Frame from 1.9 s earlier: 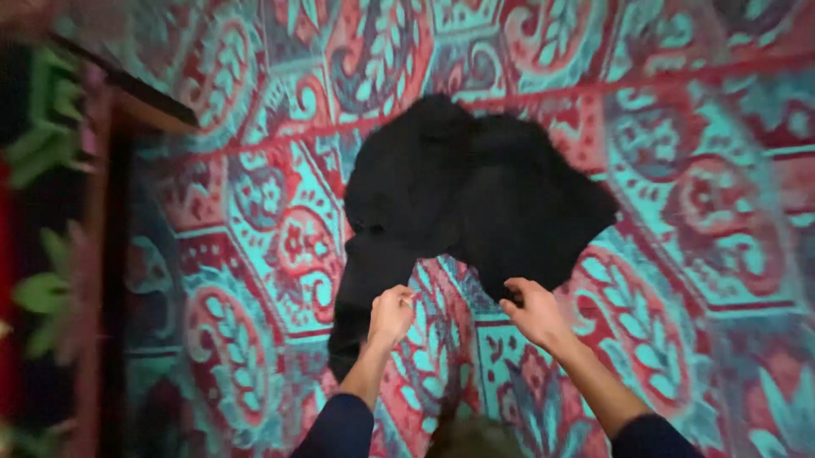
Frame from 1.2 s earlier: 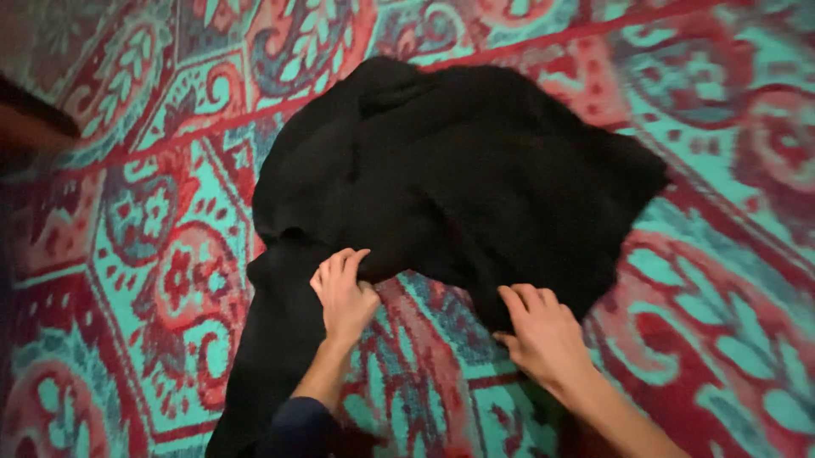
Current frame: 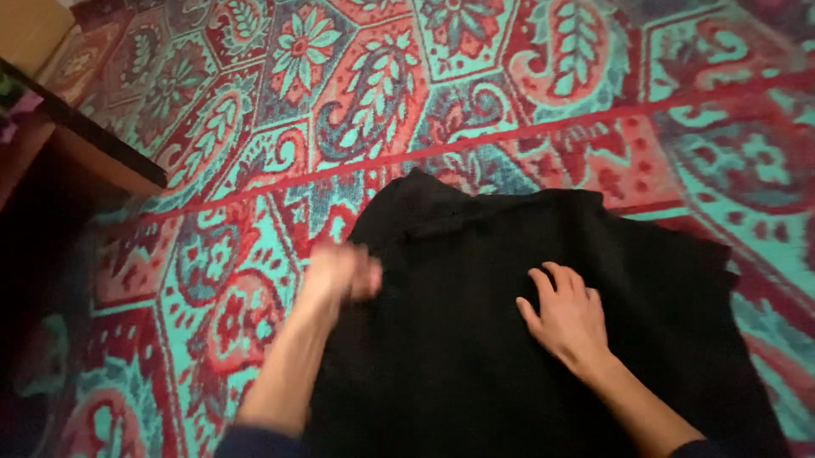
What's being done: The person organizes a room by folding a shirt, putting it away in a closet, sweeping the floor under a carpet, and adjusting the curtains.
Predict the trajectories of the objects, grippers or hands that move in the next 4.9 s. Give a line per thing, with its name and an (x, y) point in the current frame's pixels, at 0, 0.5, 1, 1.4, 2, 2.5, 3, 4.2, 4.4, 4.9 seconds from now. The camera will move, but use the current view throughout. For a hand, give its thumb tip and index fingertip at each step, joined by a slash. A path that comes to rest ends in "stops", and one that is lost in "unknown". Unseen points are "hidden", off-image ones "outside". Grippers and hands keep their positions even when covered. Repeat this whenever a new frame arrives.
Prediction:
black long-sleeved shirt: (490, 331) (518, 283) (536, 270) (545, 317) (557, 441) (564, 434) (542, 323) (503, 252) (462, 271) (382, 376)
left hand: (364, 250)/(369, 265) (418, 204)/(407, 182) (384, 193)/(369, 184) (476, 306)/(469, 282) (503, 439)/(487, 386) (494, 421)/(487, 388) (458, 256)/(454, 238) (468, 300)/(460, 267) (358, 343)/(329, 322) (310, 412)/(304, 405)
right hand: (523, 302)/(532, 275) (668, 247)/(705, 227) (775, 218)/(784, 237) (759, 323)/(804, 334) outside outside (733, 275)/(770, 282) (542, 258)/(539, 232) (496, 307)/(488, 275) (395, 433)/(377, 403)

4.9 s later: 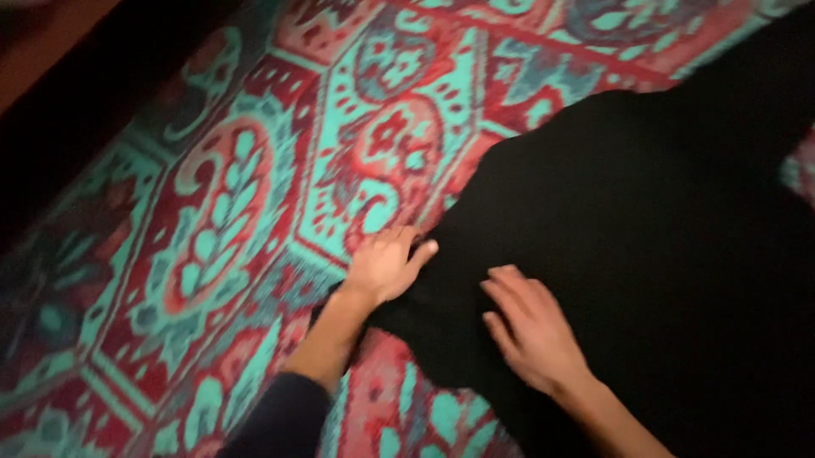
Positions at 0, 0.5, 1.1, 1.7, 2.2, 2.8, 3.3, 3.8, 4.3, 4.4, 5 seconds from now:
black long-sleeved shirt: (637, 267) (555, 301) (459, 385) (462, 371) (451, 391) (559, 362) (521, 351) (638, 281) (683, 218) (687, 205) (716, 152)
left hand: (428, 247)/(418, 238) (295, 393)/(290, 371) outside outside outside outside outside (504, 306)/(523, 275) (661, 148)/(675, 128) (670, 126)/(680, 106) (676, 122)/(676, 110)
right hand: (495, 315)/(492, 282) (430, 328)/(434, 303) outside outside outside (400, 430)/(378, 420) (336, 454)/(319, 411) (548, 276)/(539, 258) (676, 243)/(701, 208) (670, 241)/(690, 214) outside

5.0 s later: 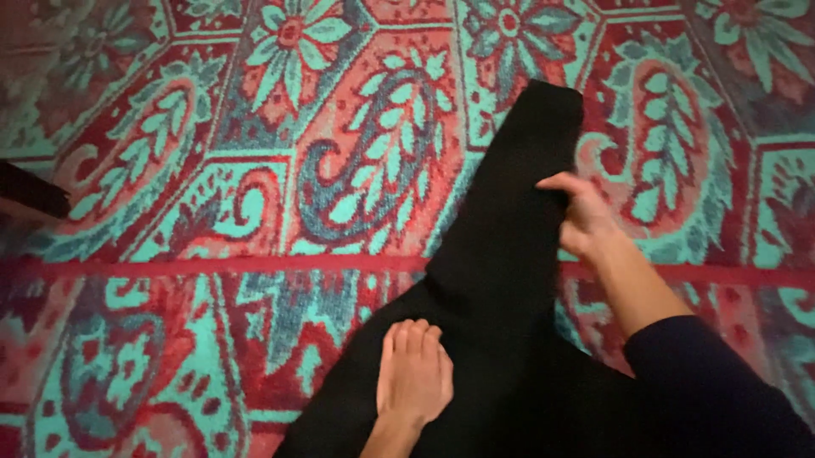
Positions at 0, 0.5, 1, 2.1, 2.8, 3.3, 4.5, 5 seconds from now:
black long-sleeved shirt: (490, 382) (496, 373) (492, 392) outside outside outside outside outside
left hand: (442, 350)/(437, 331) (449, 343)/(436, 297) (436, 344)/(425, 302) (550, 367)/(548, 331) outside outside outside/(402, 440) outside
right hand: (541, 185)/(528, 184) (608, 160)/(645, 144) (474, 230)/(470, 211) outside/(788, 444) outside outside outside outside

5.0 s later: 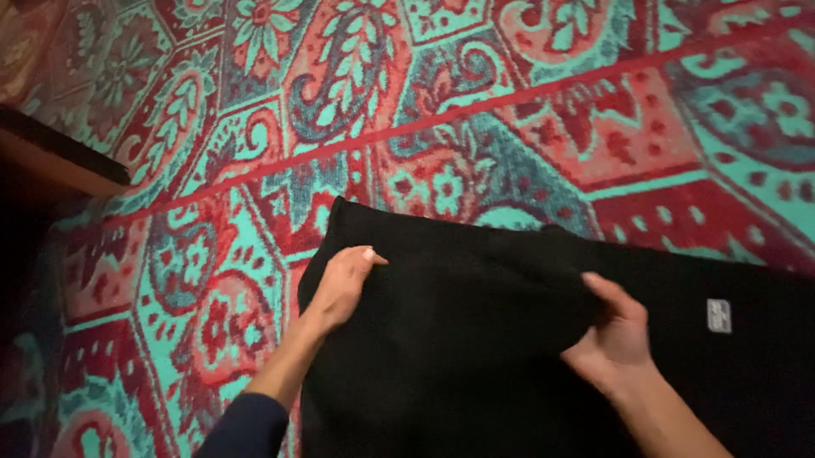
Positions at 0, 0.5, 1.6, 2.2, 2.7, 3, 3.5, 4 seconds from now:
black long-sleeved shirt: (509, 343) (543, 354) (540, 341) (562, 356) (553, 416) (545, 406) (559, 366) (559, 304)
left hand: (370, 252)/(384, 264) (364, 248)/(372, 234) (465, 257)/(449, 222) (561, 319)/(565, 278) outside outside outside/(428, 425) (447, 248)/(445, 241)
right hand: (583, 277)/(555, 262) (744, 307)/(722, 279) (567, 286)/(580, 244) (599, 304)/(624, 261) outside outside outside (762, 269)/(747, 248)

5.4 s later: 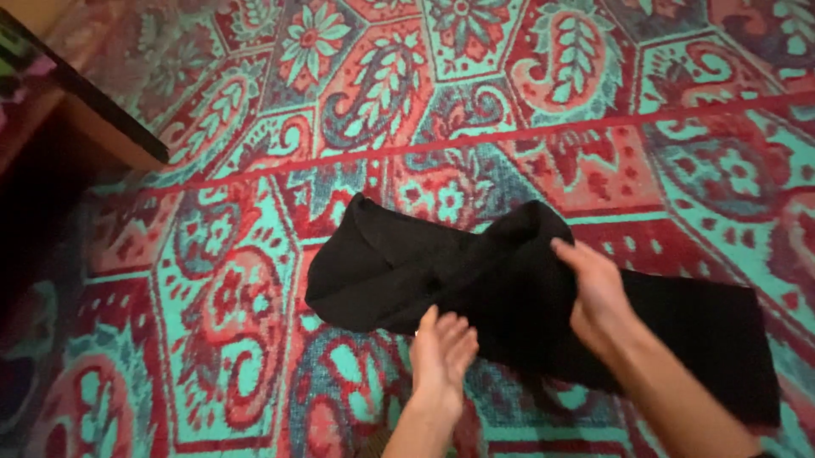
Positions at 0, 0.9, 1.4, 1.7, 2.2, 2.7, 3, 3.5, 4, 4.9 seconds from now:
black long-sleeved shirt: (528, 303) (519, 306) (513, 305) (522, 306) (517, 301) (527, 308) (540, 308) (522, 299) (513, 297) (540, 308)
left hand: (430, 302)/(452, 311) (387, 282)/(398, 275) (381, 291)/(397, 278) (382, 290)/(394, 273) (383, 289)/(393, 276) (343, 293)/(348, 288) (369, 292)/(358, 291) (433, 276)/(436, 256) (431, 278)/(404, 254) (518, 293)/(518, 265)
right hand: (552, 249)/(546, 241) (614, 332)/(636, 302) (703, 337)/(718, 330) outside (721, 316)/(720, 326) (752, 342)/(750, 321) (750, 367)/(766, 341) (612, 273)/(614, 250) (479, 230)/(488, 228) (717, 318)/(772, 298)

